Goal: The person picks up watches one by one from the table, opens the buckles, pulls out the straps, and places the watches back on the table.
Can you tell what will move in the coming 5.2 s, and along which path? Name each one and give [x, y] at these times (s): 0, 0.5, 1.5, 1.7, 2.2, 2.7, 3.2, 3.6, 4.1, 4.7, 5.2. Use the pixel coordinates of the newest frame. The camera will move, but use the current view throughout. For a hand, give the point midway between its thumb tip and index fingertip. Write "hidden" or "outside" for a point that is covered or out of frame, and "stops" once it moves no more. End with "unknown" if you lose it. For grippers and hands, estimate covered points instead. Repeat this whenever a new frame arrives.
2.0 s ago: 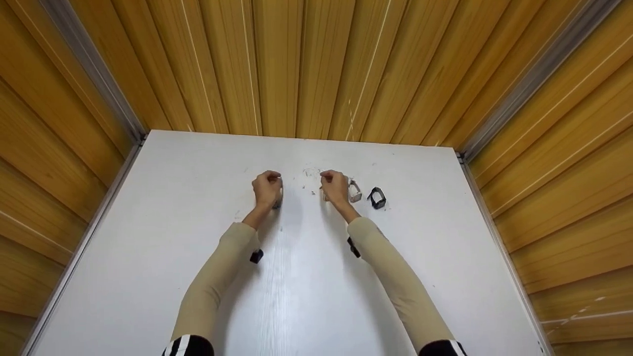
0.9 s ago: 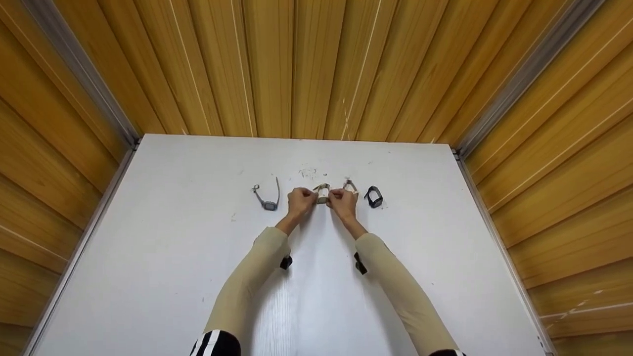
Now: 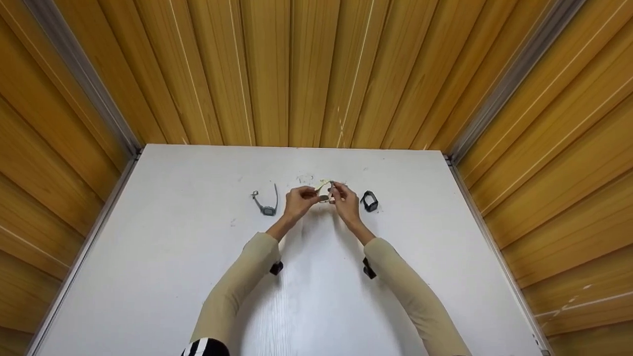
cream-strap watch with round face: [323, 192] [317, 196] [310, 211] [310, 210] [310, 208] [310, 209] [312, 210] stops
left hand: [325, 198] [318, 201] [310, 215] [310, 215] [315, 210] [317, 212] [316, 213] [317, 213] [317, 213] [316, 215] [312, 216]
right hand: [338, 190] [329, 197] [323, 213] stops

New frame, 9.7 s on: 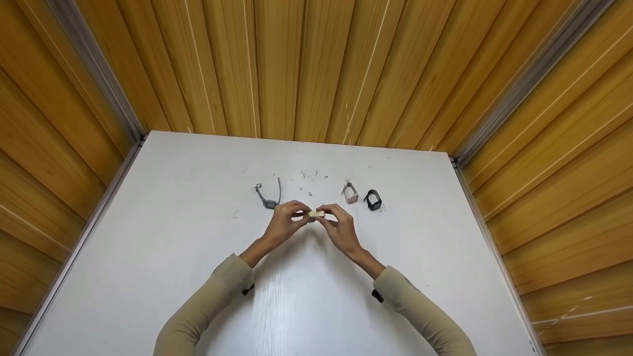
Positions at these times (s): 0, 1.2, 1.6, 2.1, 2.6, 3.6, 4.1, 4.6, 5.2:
right hand: [322, 217] [321, 215] [323, 215] [328, 211] [335, 204] [335, 207] [330, 207] stops

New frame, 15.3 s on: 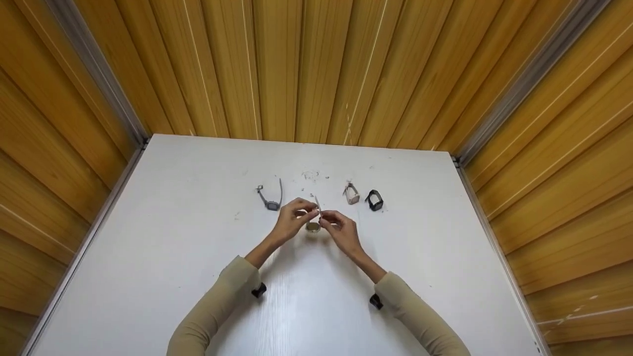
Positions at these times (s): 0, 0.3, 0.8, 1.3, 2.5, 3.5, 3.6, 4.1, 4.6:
cream-strap watch with round face: [314, 222] [315, 218] [314, 220] [311, 223] [315, 229] [315, 228] [315, 226] [312, 211] [311, 208]
left hand: [322, 213] [324, 215] [321, 212] [318, 209] [310, 203] [309, 209] [308, 206] [308, 192] [305, 187]
right hand: [325, 220] [326, 219] [327, 221] [323, 219] [329, 223] [334, 215] [335, 214] [329, 200] [327, 195]

